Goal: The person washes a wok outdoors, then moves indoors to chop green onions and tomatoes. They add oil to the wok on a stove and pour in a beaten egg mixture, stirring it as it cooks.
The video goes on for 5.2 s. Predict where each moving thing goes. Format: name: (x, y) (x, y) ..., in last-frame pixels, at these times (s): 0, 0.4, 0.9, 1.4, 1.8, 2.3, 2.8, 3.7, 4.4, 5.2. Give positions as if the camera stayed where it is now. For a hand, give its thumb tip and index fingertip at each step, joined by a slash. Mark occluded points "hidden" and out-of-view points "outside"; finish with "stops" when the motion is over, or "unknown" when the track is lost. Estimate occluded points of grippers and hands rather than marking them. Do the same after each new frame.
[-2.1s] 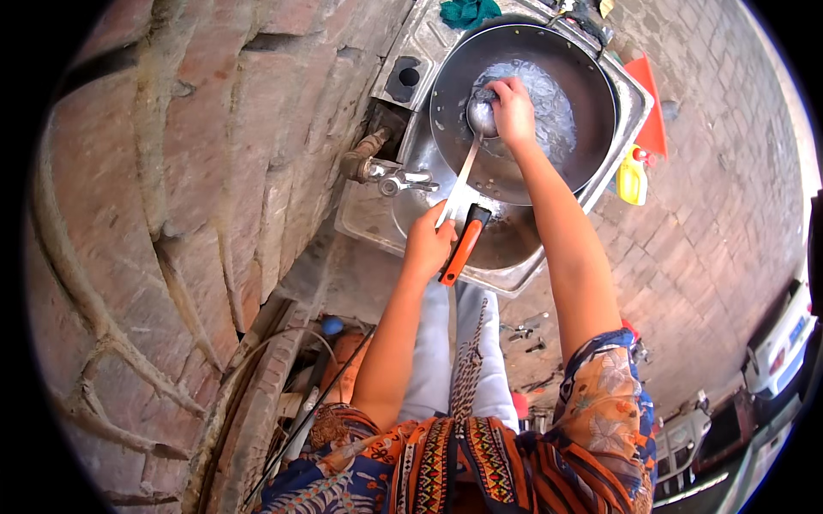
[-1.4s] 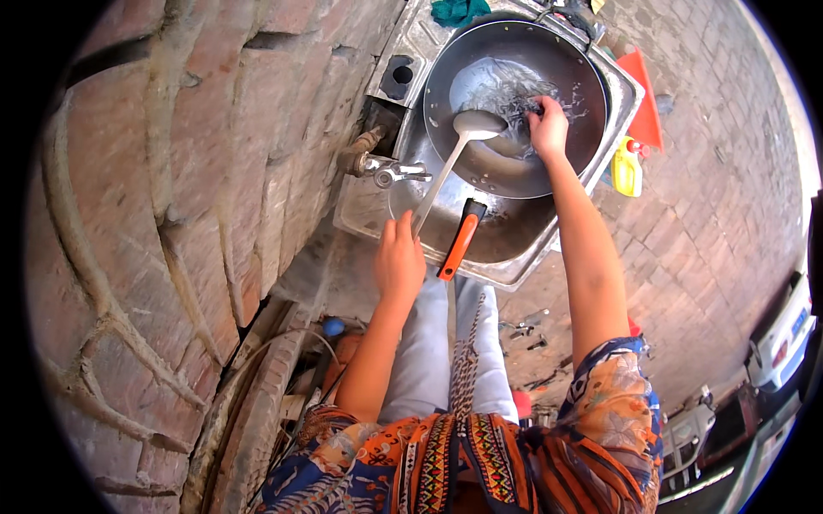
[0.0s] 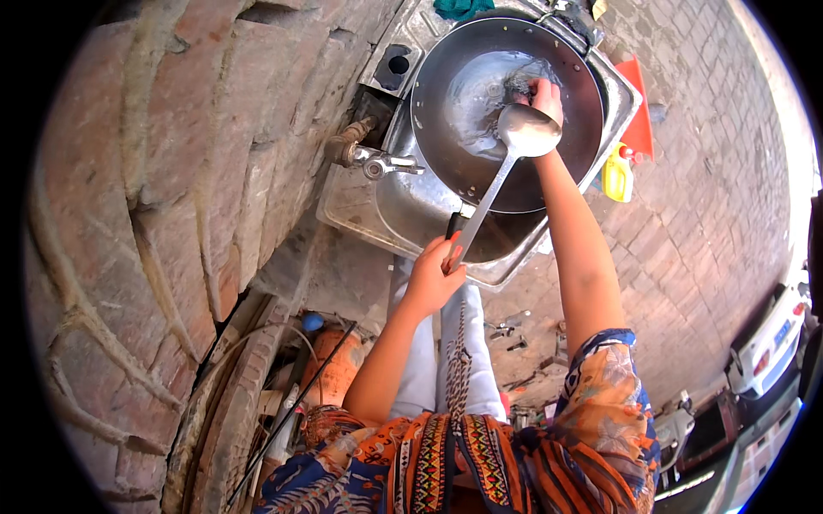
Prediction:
black wok with orange handle: (507, 116) (498, 105) (499, 105) (507, 112) (499, 115) (509, 124) (484, 121) (489, 121) (502, 124) (550, 319)
metal spatula with red grip: (495, 186) (477, 175) (518, 194) (520, 192) (503, 185) (476, 182) (460, 180) (459, 185) (474, 176) (489, 325)
steel wool scrubber: (521, 87) (494, 26) (506, 53) (506, 134) (456, 160) (472, 173) (486, 185) (539, 47) (537, 130) (480, 95)
left hand: (461, 266)/(462, 248) (457, 287)/(454, 264) (456, 301)/(464, 276) (461, 300)/(471, 265) (458, 295)/(463, 251) (451, 289)/(453, 249) (455, 285)/(444, 256) (459, 282)/(445, 265) (469, 273)/(453, 242) (483, 368)/(523, 348)
right hand: (521, 98)/(532, 86) (492, 30)/(506, 20) (503, 57)/(512, 49) (508, 127)/(497, 116) (454, 158)/(441, 146) (512, 111)/(506, 94) (496, 202)/(500, 195) (554, 63)/(549, 55) (556, 132)/(553, 125) (505, 61)/(490, 57)

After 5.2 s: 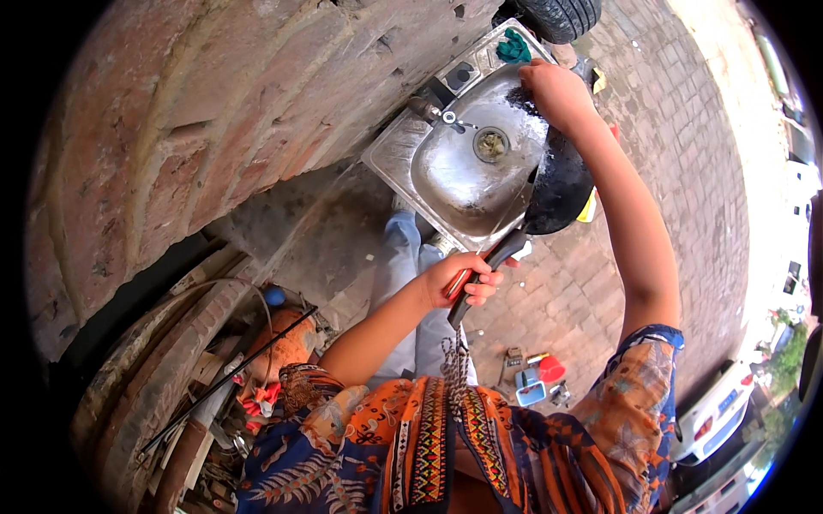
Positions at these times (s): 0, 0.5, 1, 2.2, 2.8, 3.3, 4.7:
black wok with orange handle: (556, 173) (517, 180) (484, 180) (480, 177) (513, 173) (537, 135) (528, 129)
metal spatula with red grip: (495, 238) (464, 210) (422, 213) (422, 207) (460, 206) (506, 165) (510, 167)
steel wool scrubber: (519, 98) (491, 127) (463, 92) (462, 85) (509, 127) (542, 152) (480, 140)
left hand: (486, 271)/(515, 265) (431, 267)/(440, 241) (394, 259)/(402, 230) (387, 265)/(395, 236) (427, 263)/(434, 231) (462, 229)/(470, 191) (465, 238)/(475, 199)
right hand: (538, 84)/(531, 81) (493, 122)/(505, 127) (463, 94)/(475, 101) (457, 88)/(470, 93) (507, 127)/(511, 131) (546, 145)/(556, 149) (479, 142)/(476, 132)

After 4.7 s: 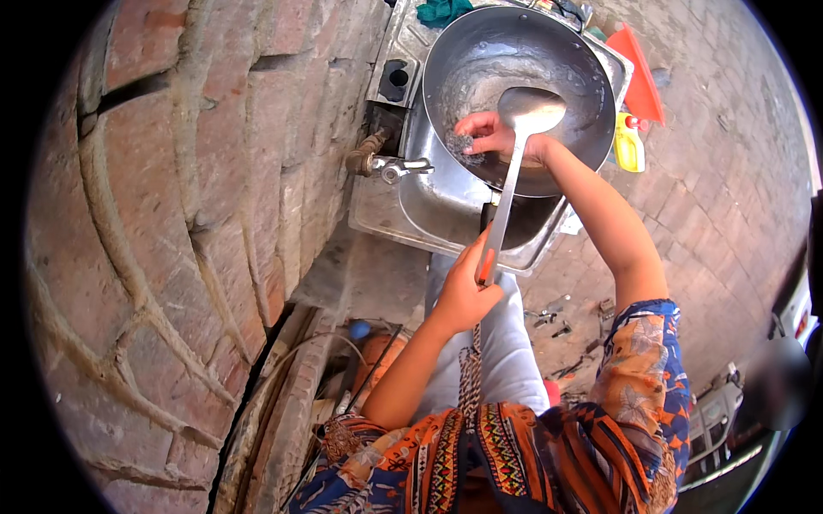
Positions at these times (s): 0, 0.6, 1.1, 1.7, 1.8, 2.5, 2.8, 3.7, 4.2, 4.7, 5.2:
metal spatula with red grip: (512, 180) (492, 199) (511, 145) (535, 148) (535, 148) (548, 127) (516, 165) (511, 176) (501, 185) (504, 158) (507, 162)
steel wool scrubber: (464, 145) (550, 76) (550, 76) (515, 69) (514, 63) (515, 88) (515, 88) (513, 109) (496, 154) (532, 99) (545, 172)
left hand: (490, 283)/(487, 228) (499, 274)/(507, 244) (518, 277)/(515, 236) (509, 266)/(513, 248) (506, 264)/(511, 246) (501, 260)/(508, 241) (506, 254)/(511, 248) (494, 254)/(499, 256) (490, 251)/(502, 254) (488, 261)/(497, 261) (487, 265)/(493, 264)
right hand: (468, 143)/(461, 127) (492, 163)/(491, 163) (509, 134)/(519, 110) (519, 72)/(519, 61) (513, 74)/(512, 62) (552, 140)/(554, 127) (511, 139)/(496, 135) (540, 107)/(518, 100) (539, 177)/(515, 156) (546, 94)/(541, 81) (559, 162)/(542, 154)

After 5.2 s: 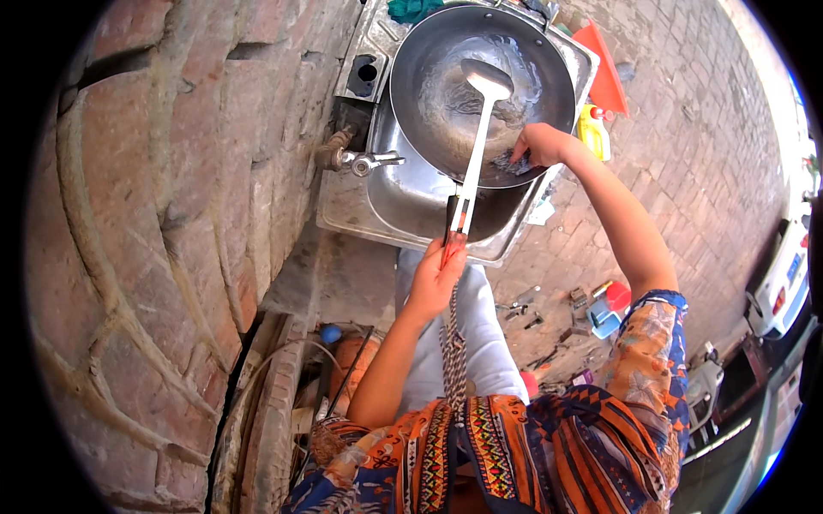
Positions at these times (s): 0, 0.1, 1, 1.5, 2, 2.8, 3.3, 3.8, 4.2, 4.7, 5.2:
black wok with orange handle: (482, 96) (485, 99) (491, 94) (496, 96) (488, 95) (495, 95) (499, 98) (517, 177) (503, 201) (457, 178) (451, 169)
metal spatula with red grip: (477, 152) (473, 151) (492, 148) (494, 156) (484, 167) (517, 194) (658, 330) (618, 362) (606, 333) (525, 217) (442, 94)
steel wool scrubber: (514, 161) (543, 96) (503, 73) (479, 62) (530, 123) (530, 207) (662, 317) (622, 360) (615, 336) (415, 320) (364, 149)
left hand: (459, 257)/(465, 255) (461, 259)/(466, 255) (474, 258)/(477, 251) (476, 256)/(480, 248) (467, 249)/(475, 238) (485, 246)/(469, 216) (476, 226)/(460, 231) (469, 306)/(466, 312) (455, 319)/(453, 322) (407, 300)/(394, 293) (390, 293)/(377, 287)
right hand: (525, 154)/(509, 146) (546, 108)/(543, 104) (492, 80)/(499, 71) (491, 59)/(489, 47) (512, 119)/(514, 108) (510, 146)/(501, 140) (659, 266)/(658, 255) (631, 311)/(624, 285) (611, 294)/(604, 290) (423, 188)/(433, 171) (380, 99)/(392, 88)

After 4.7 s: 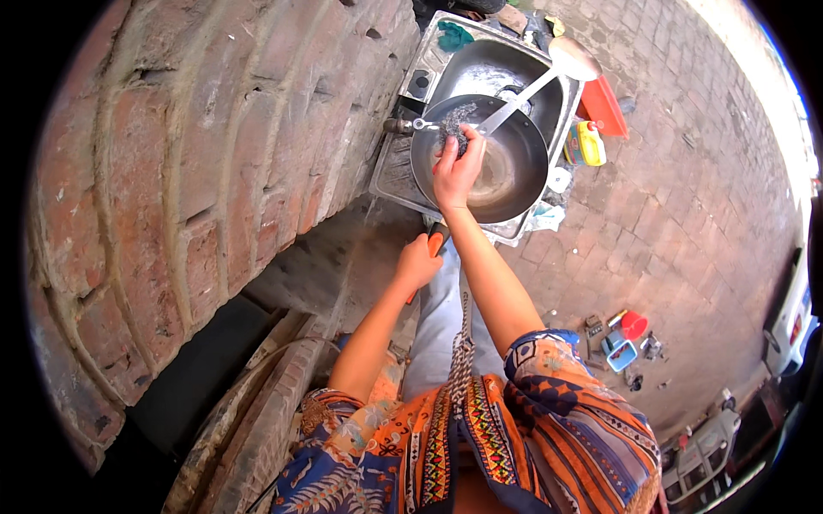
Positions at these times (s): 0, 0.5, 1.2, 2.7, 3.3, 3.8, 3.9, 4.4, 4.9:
black wok with orange handle: (481, 158) (477, 152) (470, 147) (513, 189) (497, 182) (560, 190) (579, 207) (462, 341) (278, 384)
metal spatula with red grip: (508, 109) (474, 75) (474, 78) (670, 258) (678, 378) (693, 380) (696, 377) (652, 312) (396, 319)
steel wool scrubber: (451, 134) (434, 94) (438, 102) (642, 303) (651, 392) (667, 390) (673, 386) (656, 300) (383, 311)
left hand: (437, 256)/(426, 250) (423, 249)/(413, 243) (429, 247)/(419, 240) (464, 299)/(456, 288) (442, 269)/(435, 265) (516, 281)/(512, 284) (532, 294)/(532, 298) (457, 392)/(463, 391) (325, 423)/(327, 423)
right hand: (457, 137)/(463, 128) (431, 91)/(439, 86) (432, 107)/(439, 102) (652, 318)/(652, 303) (651, 401)/(657, 389) (666, 401)/(671, 389) (673, 395)/(678, 384) (667, 304)/(660, 316) (391, 305)/(388, 317)

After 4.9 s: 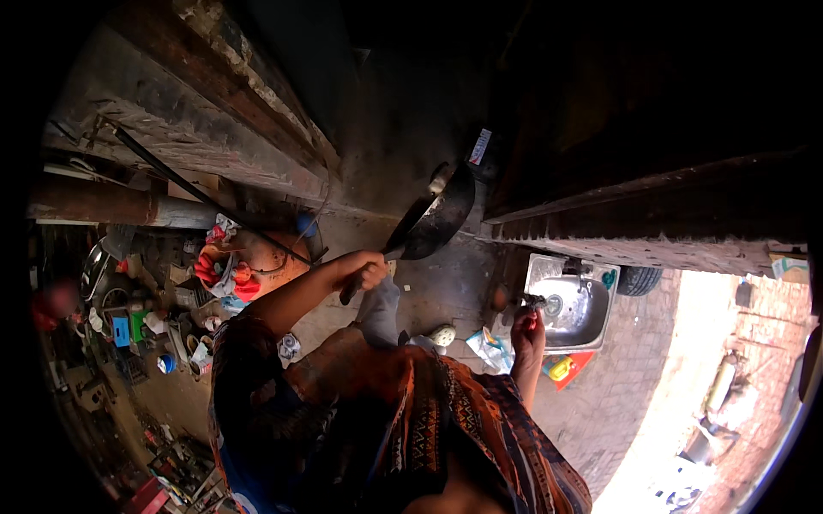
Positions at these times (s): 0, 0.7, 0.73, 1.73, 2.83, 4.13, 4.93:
black wok with orange handle: (437, 213) (391, 12) (393, 8) outside outside (159, 25) (159, 25)
metal spatula with red grip: (530, 311) (548, 46) (546, 40) hidden outside outside outside
steel wool scrubber: (532, 302) (546, 27) (542, 22) hidden hidden outside hidden
left hand: (383, 265)/(382, 266) (371, 36)/(381, 34) (375, 26)/(385, 24) outside unknown
right hand: (540, 306)/(536, 307) (553, 32)/(542, 28) (551, 26)/(540, 22) outside outside outside unknown

